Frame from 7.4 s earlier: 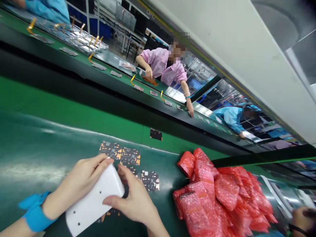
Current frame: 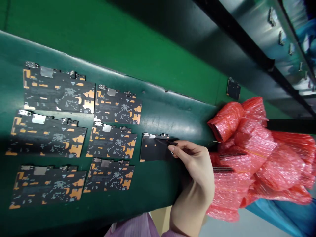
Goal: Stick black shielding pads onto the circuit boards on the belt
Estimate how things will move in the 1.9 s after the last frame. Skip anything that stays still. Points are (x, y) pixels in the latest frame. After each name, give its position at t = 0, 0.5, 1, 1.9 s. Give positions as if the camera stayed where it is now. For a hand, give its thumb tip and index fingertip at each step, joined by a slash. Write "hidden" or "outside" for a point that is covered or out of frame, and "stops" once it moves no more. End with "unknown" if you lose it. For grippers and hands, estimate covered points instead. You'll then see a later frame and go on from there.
black and orange circuit board: (154, 148) (156, 149) (172, 50) hidden
black shielding pad: (157, 149) (157, 154) (172, 41) hidden
right hand: (169, 145)/(171, 150) (163, 151)/(184, 138) (157, 73)/(182, 58) unknown

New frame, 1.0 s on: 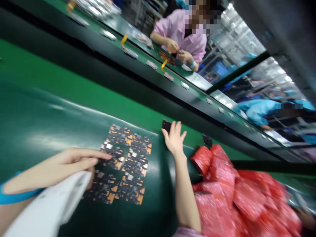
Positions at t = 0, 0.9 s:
white backing sheet with black pads: (52, 207) outside
black and orange circuit board: (168, 126) (183, 144)
black shielding pad: (168, 126) (183, 144)
left hand: (94, 164)/(106, 150) (90, 222)/(91, 222)
right hand: (162, 131)/(172, 125) outside/(104, 219)

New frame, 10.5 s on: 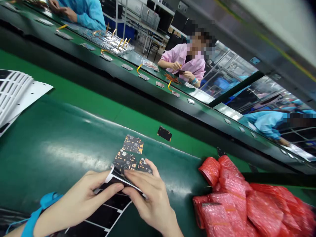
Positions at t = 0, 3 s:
black shielding pad: (126, 182) (160, 169)
right hand: (124, 189)/(120, 176) (168, 174)/(168, 180)

